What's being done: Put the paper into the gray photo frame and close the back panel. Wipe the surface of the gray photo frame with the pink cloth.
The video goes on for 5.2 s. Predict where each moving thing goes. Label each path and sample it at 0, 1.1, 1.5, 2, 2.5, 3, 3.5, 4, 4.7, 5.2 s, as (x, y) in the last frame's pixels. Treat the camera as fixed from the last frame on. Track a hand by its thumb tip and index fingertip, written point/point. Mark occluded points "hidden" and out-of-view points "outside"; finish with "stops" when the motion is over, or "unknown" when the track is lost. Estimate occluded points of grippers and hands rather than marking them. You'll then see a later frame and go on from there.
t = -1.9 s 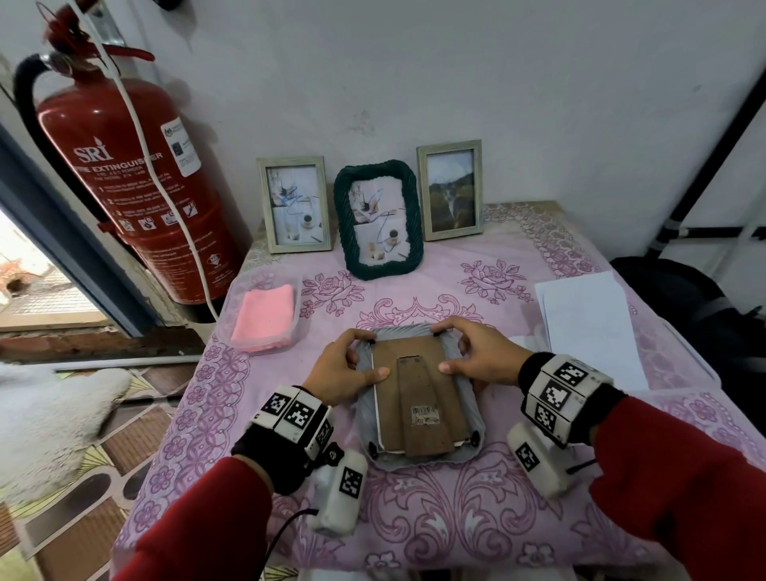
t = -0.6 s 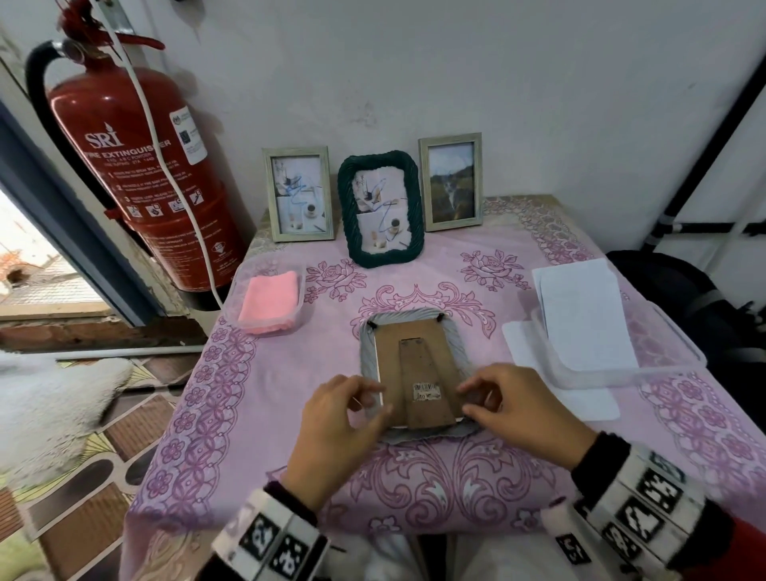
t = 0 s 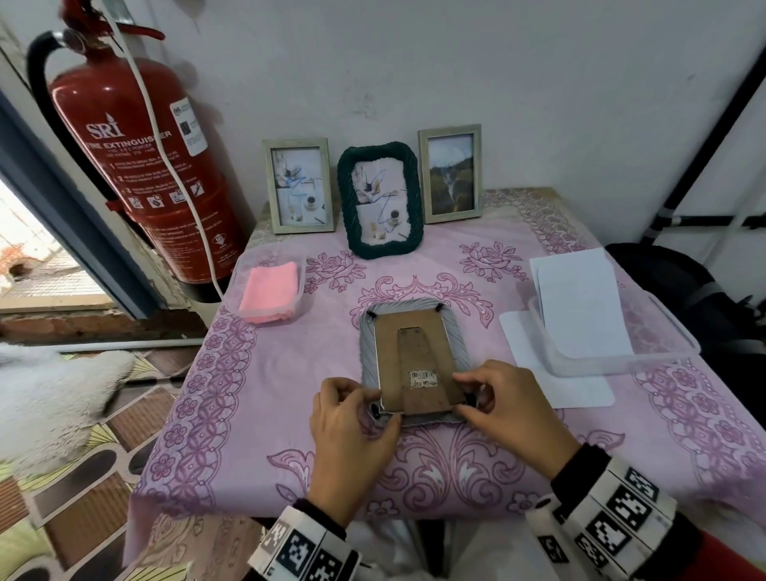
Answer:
gray photo frame: (415, 363) (413, 364) (415, 364) (416, 364) (416, 365) (416, 365) (428, 333) (439, 253) (421, 296) (396, 344)
left hand: (397, 417)/(381, 394) (413, 410)/(383, 411) (411, 411)/(379, 409) (411, 411)/(377, 416) (389, 406)/(371, 417) (364, 393)/(363, 383) (387, 368)/(386, 355) (433, 342)/(436, 322) (364, 290)/(354, 254) (352, 329)/(344, 302)
right hand: (451, 407)/(447, 373) (456, 407)/(453, 378) (461, 412)/(455, 384) (463, 412)/(451, 388) (463, 410)/(447, 384) (447, 390)/(436, 377) (424, 355)/(410, 329) (434, 265)/(438, 254) (483, 276)/(474, 265) (427, 337)/(441, 302)

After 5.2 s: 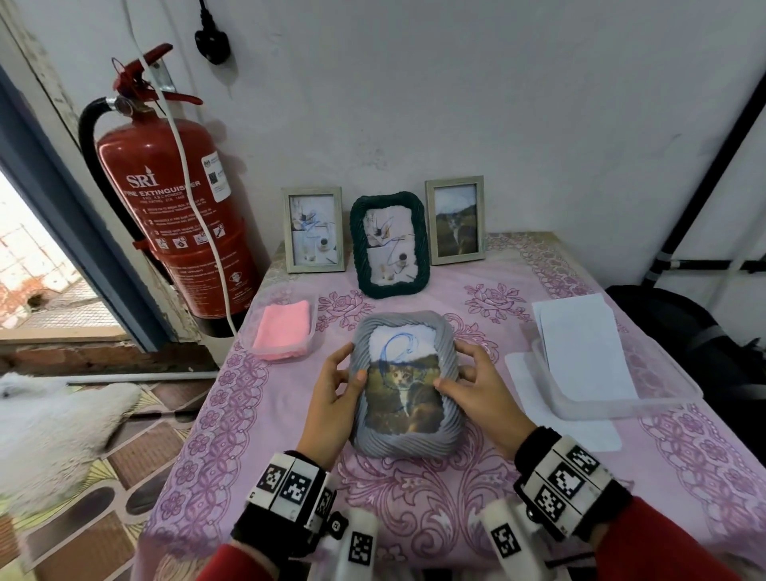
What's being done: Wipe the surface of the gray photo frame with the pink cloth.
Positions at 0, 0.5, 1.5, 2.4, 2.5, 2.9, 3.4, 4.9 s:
gray photo frame: (405, 383) (400, 397) (400, 401) (401, 400) (400, 400) (404, 406) (401, 404) (401, 399)
pink cloth: (283, 328) (283, 328) (291, 330) (351, 308) (378, 340) (415, 374) (402, 380) (413, 381)
left hand: (362, 368)/(354, 342) (368, 389)/(352, 360) (299, 341)/(300, 309) (354, 296)/(358, 278) (392, 329)/(394, 312) (392, 375)/(392, 337) (380, 439)/(376, 348) (380, 440)/(377, 352)
right hand: (434, 377)/(447, 343) (426, 395)/(434, 368) (430, 394)/(433, 353) (430, 392)/(432, 353) (428, 392)/(432, 352) (454, 391)/(435, 356) (393, 395)/(388, 352) (411, 395)/(398, 381)

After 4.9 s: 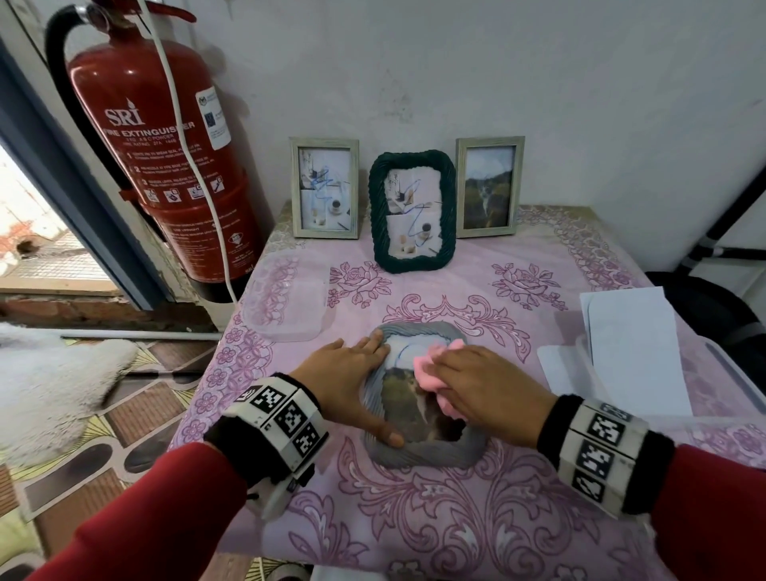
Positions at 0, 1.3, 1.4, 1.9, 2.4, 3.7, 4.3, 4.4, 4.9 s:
pink cloth: (438, 375) (408, 400) (432, 414) (412, 368) (453, 390) (403, 395) (417, 377) (403, 387) (419, 376)
right hand: (434, 391)/(419, 372) (412, 410)/(389, 390) (440, 430)/(418, 414) (412, 372)/(395, 357) (464, 404)/(442, 385) (405, 399)/(387, 382) (425, 378)/(403, 352) (404, 393)/(384, 361) (423, 382)/(404, 347)

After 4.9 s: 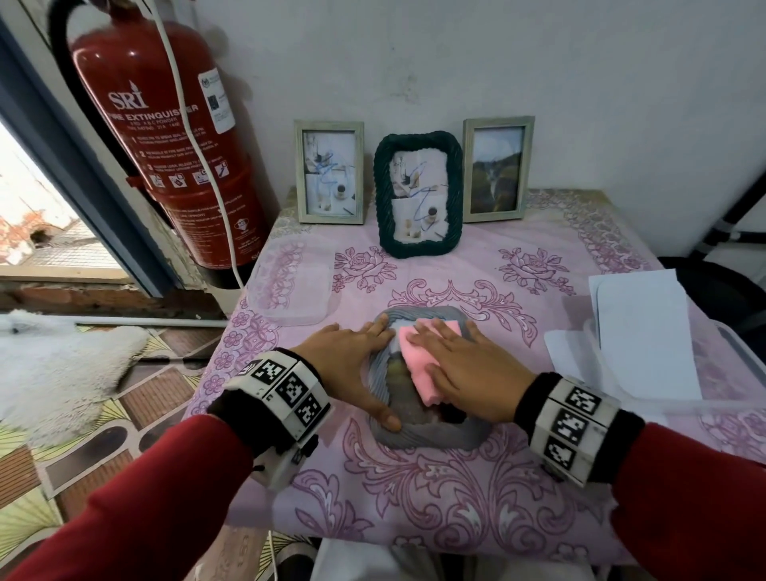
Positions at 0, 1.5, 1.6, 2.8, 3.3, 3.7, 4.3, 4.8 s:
pink cloth: (424, 358) (425, 355) (424, 351) (288, 266) (300, 281) (302, 286) (301, 297) (288, 296)
left hand: (394, 425)/(398, 325) (403, 338)/(392, 335) (406, 336)/(393, 331) (286, 265)/(291, 231) (302, 283)/(303, 256) (314, 290)/(317, 268) (314, 305)/(316, 276) (380, 300)/(377, 274)
right hand: (428, 364)/(409, 329) (450, 334)/(458, 328) (451, 331)/(456, 324) (452, 353)/(463, 319) (450, 351)/(462, 315) (450, 352)/(464, 316) stops

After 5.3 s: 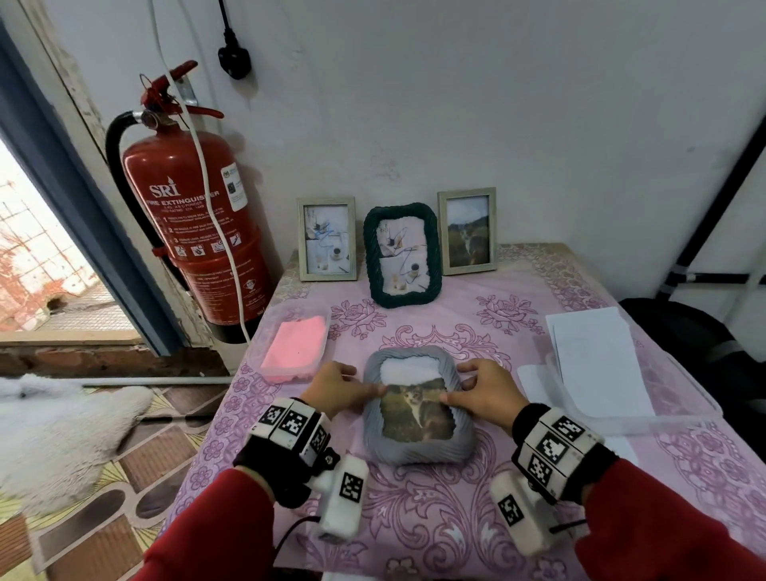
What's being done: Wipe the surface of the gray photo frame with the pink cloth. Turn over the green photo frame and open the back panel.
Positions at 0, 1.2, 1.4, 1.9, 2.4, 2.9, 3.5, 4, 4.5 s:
gray photo frame: (415, 404) (430, 350) (438, 336) (498, 252) (559, 220) (566, 243) (569, 254) stops
left hand: (384, 390)/(359, 376) (398, 337)/(385, 308) (403, 325)/(391, 294) (458, 248)/(444, 216) (528, 219)/(515, 194) (541, 246)/(531, 221) (543, 258)/(540, 231) (542, 261)/(533, 235) (532, 238)/(517, 216)
right hand: (436, 397)/(458, 367) (459, 332)/(464, 316) (467, 315)/(471, 300) (525, 239)/(528, 222) (592, 198)/(594, 156) (596, 229)/(593, 194) (598, 240)/(595, 207) (600, 245)/(597, 205) (613, 213)/(615, 189)

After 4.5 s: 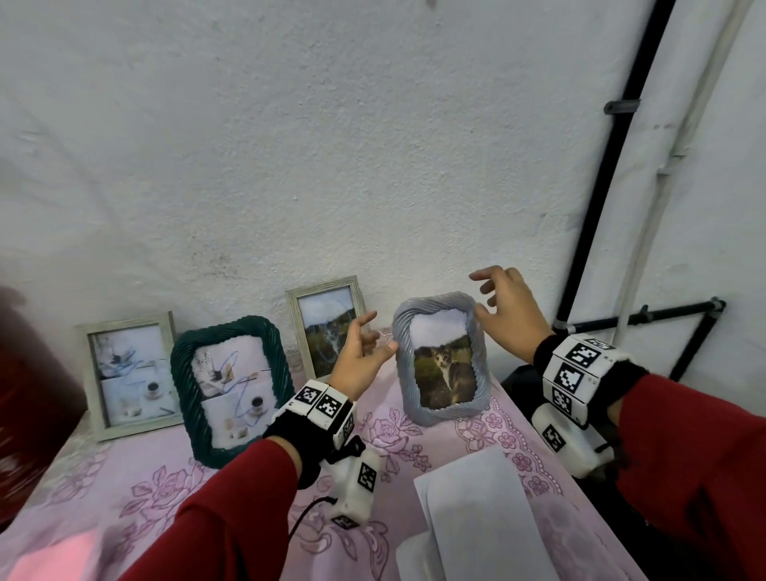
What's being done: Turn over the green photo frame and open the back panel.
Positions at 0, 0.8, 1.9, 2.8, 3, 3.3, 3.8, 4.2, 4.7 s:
green photo frame: (233, 391) (233, 391) (202, 491) outside outside outside outside outside outside
left hand: (396, 344)/(378, 314) (191, 367)/(156, 341) (119, 484)/(106, 425) outside/(121, 550) outside/(74, 567) outside/(66, 576) outside outside outside/(181, 572)
right hand: (477, 306)/(474, 276) (286, 347)/(301, 324) (259, 423)/(265, 395) (210, 538)/(180, 504) (193, 578)/(192, 509) (235, 577)/(288, 481) outside/(294, 554) outside/(307, 574) (299, 564)/(306, 545)

